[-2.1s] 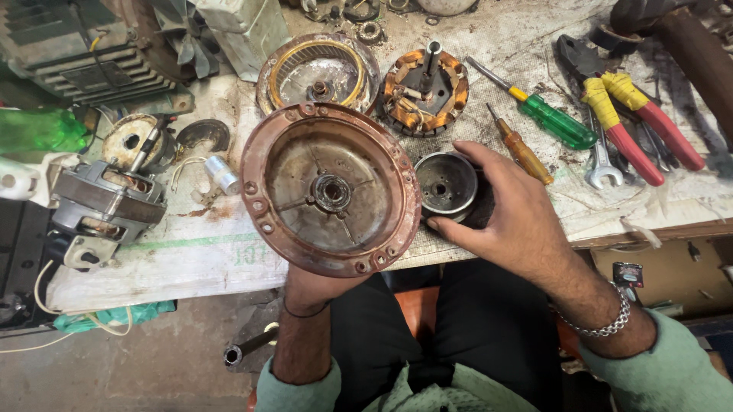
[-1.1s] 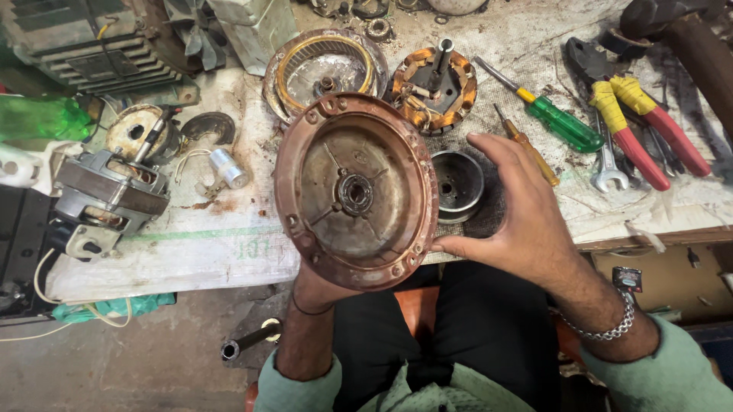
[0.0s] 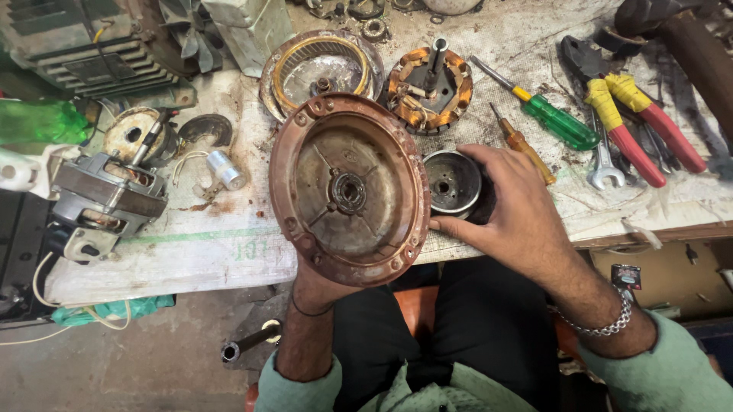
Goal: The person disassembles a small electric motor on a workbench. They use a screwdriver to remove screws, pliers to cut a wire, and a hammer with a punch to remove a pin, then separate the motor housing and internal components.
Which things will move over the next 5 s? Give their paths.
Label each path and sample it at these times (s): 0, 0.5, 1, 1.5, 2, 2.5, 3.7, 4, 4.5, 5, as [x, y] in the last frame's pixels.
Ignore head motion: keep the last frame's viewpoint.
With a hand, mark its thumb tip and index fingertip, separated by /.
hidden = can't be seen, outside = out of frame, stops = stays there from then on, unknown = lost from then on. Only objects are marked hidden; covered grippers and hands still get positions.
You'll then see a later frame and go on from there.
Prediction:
reddish-brown motor cover: [349, 190] [343, 189] [344, 188] [344, 189] [360, 194] [384, 215] [395, 218] stops
black metal cup: [452, 183] [451, 184] [450, 184] [450, 184] [499, 184] [428, 227] [422, 221] [418, 219] stops
left hand: [359, 265]/[336, 194] [303, 233]/[350, 190] [376, 266]/[336, 192] [385, 268]/[334, 196] [396, 271]/[339, 178] [423, 273]/[357, 177] [437, 279]/[362, 191] [438, 279]/[362, 189] [435, 270]/[363, 187] [432, 273]/[370, 176]
right hand: [433, 228]/[463, 149] [432, 229]/[463, 147] [431, 229]/[461, 147] [431, 227]/[464, 147] [457, 216]/[524, 136] [415, 270]/[433, 176] [402, 276]/[429, 185] [409, 284]/[423, 181] [420, 272]/[426, 185] [425, 285]/[422, 186]

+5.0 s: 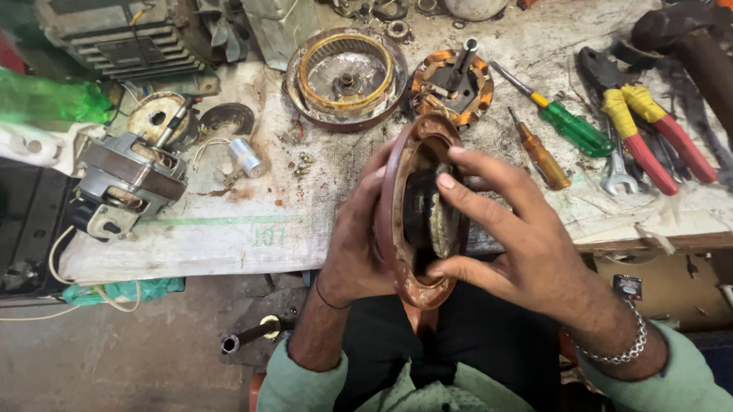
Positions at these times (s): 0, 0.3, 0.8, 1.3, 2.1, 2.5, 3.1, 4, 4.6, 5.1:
reddish-brown motor cover: [412, 212] [415, 214] [412, 214] [461, 211] [431, 217] [442, 225] [457, 183] stops
copper-wound stator with shaft: [451, 88] [451, 88] [451, 88] [451, 88] [451, 88] [451, 88] [451, 88] [451, 88] [450, 69] [464, 60]
left hand: [445, 269]/[393, 169] [444, 273]/[390, 173] [445, 272]/[404, 164] [451, 291]/[411, 141] [421, 218]/[393, 135] [434, 227]/[418, 167] [452, 170]/[435, 136] [450, 172]/[429, 140] [451, 170]/[435, 139] [455, 171]/[442, 147]
right hand: [437, 280]/[442, 182] [435, 282]/[439, 183] [435, 281]/[439, 193] [447, 300]/[471, 189] [487, 229]/[452, 205] [503, 234]/[458, 209] [484, 184]/[497, 133] [494, 169]/[498, 140] [441, 58]/[461, 44] [467, 218]/[474, 149]

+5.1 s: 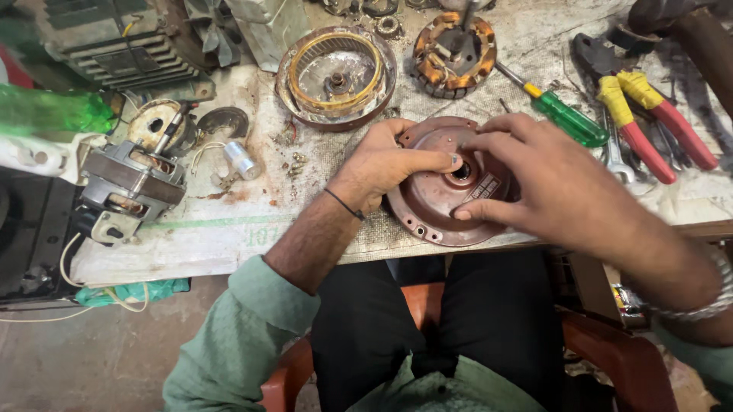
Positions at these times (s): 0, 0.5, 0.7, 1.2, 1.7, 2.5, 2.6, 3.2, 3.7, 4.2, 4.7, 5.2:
reddish-brown motor cover: [451, 181] [450, 181] [447, 181] [447, 186] [440, 188] [429, 187] [427, 185] [412, 181] [406, 179] stops
drawer with small packets: [607, 286] [607, 286] [607, 286] [607, 286] [607, 286] [673, 289] [672, 281] [654, 253] [654, 253] [654, 253] [639, 263] [658, 260]
drawer with glue tubes and tools: hidden hidden hidden hidden hidden hidden hidden [629, 282] [638, 285] [634, 304] [660, 307] [660, 307]
left hand: [450, 165]/[439, 141] [453, 164]/[441, 139] [431, 171]/[406, 122] [444, 201]/[451, 162] [433, 203]/[439, 168] [420, 201]/[427, 159] [418, 200]/[424, 159] [399, 197]/[409, 152] [391, 194]/[403, 150] [390, 196]/[397, 149] [392, 194]/[400, 149] [387, 193]/[395, 146]
right hand: [463, 212]/[470, 142] [457, 222]/[465, 147] [455, 225]/[464, 150] [447, 225]/[461, 150] [701, 180]/[724, 154] [658, 350]/[709, 328] [654, 339]/[704, 315] [652, 292]/[656, 291] [616, 273]/[600, 285] [663, 316]/[644, 333] [666, 263]/[663, 261] [704, 257]/[702, 271]

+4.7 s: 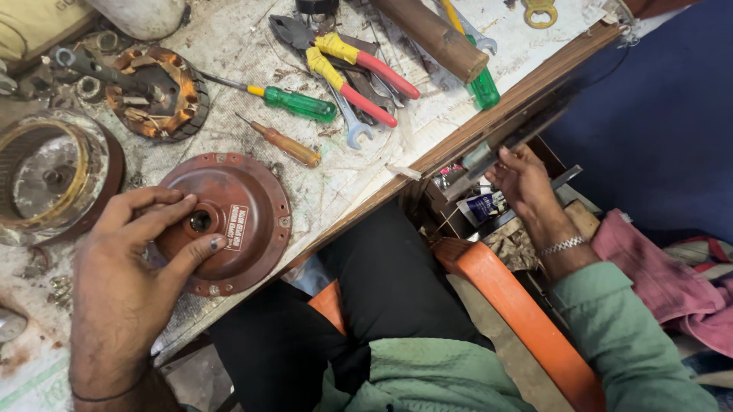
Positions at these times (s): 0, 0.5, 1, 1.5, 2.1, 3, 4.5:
reddish-brown motor cover: [218, 224] [214, 224] [215, 224] [211, 224] [206, 226] [212, 227] [265, 202]
left hand: [214, 245]/[192, 201] [208, 247]/[184, 200] [207, 249]/[183, 202] [201, 255]/[179, 204] [198, 252]/[172, 208] [206, 257]/[181, 205] [277, 218]/[251, 182]
right hand: [504, 147]/[501, 147] [526, 127]/[533, 137] [606, 68]/[636, 59] [509, 191]/[510, 186] [441, 208]/[450, 200] [503, 163]/[509, 148] [240, 170]/[228, 142]

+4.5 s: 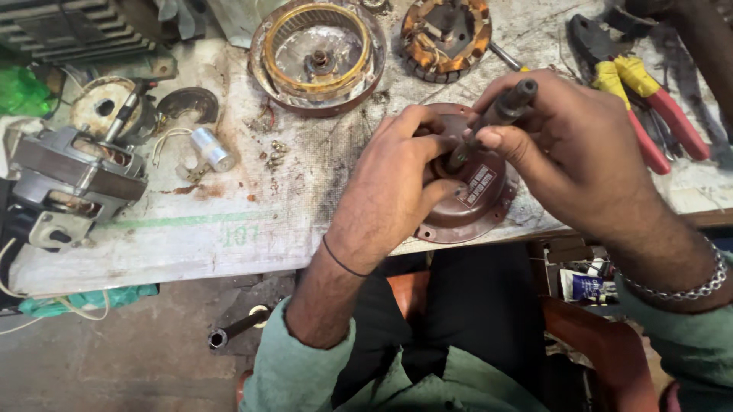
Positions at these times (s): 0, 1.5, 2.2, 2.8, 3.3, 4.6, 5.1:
metal punch rod: [493, 124] [531, 116] [520, 139] [472, 145] [475, 140] [465, 124] [457, 126]
large sledge hammer: [701, 40] [701, 40] [701, 40] [701, 40] [701, 40] [641, 36] [692, 10]
left hand: [458, 195]/[456, 151] [457, 192]/[449, 143] [461, 192]/[451, 130] [461, 194]/[450, 135] [476, 165]/[464, 126] [473, 147]/[461, 125] [460, 147]/[456, 129]
right hand: [481, 137]/[486, 107] [528, 120]/[524, 76] [520, 163]/[527, 123] [492, 162]/[457, 112] [481, 161]/[452, 107] [643, 108]/[662, 43] [682, 48]/[717, 15]

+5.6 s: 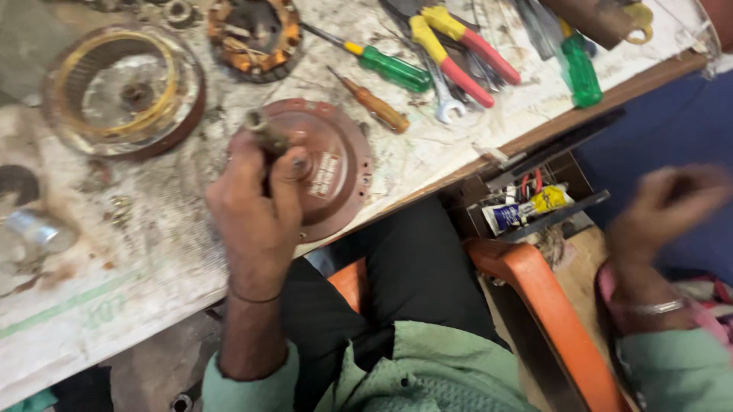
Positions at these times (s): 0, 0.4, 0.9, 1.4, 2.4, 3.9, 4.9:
metal punch rod: [270, 137] [236, 144] [216, 146] [217, 152] [233, 148] [328, 103] [324, 108]
ball-peen hammer with wooden handle: hidden hidden hidden hidden [572, 251] outside outside
drawer with glue tubes and tools: [529, 204] [531, 207] [525, 181] stops
left hand: [295, 149]/[282, 146] [271, 145]/[258, 140] [258, 151]/[245, 149] [258, 149]/[245, 149] [272, 145]/[258, 148] [335, 125]/[321, 102] [334, 122]/[320, 115]
right hand: [623, 172]/[639, 161] [499, 242]/[513, 216] [499, 227]/[504, 194] [514, 213]/[521, 199] [613, 297]/[618, 279] [453, 58]/[440, 12] [495, 55]/[479, 7]

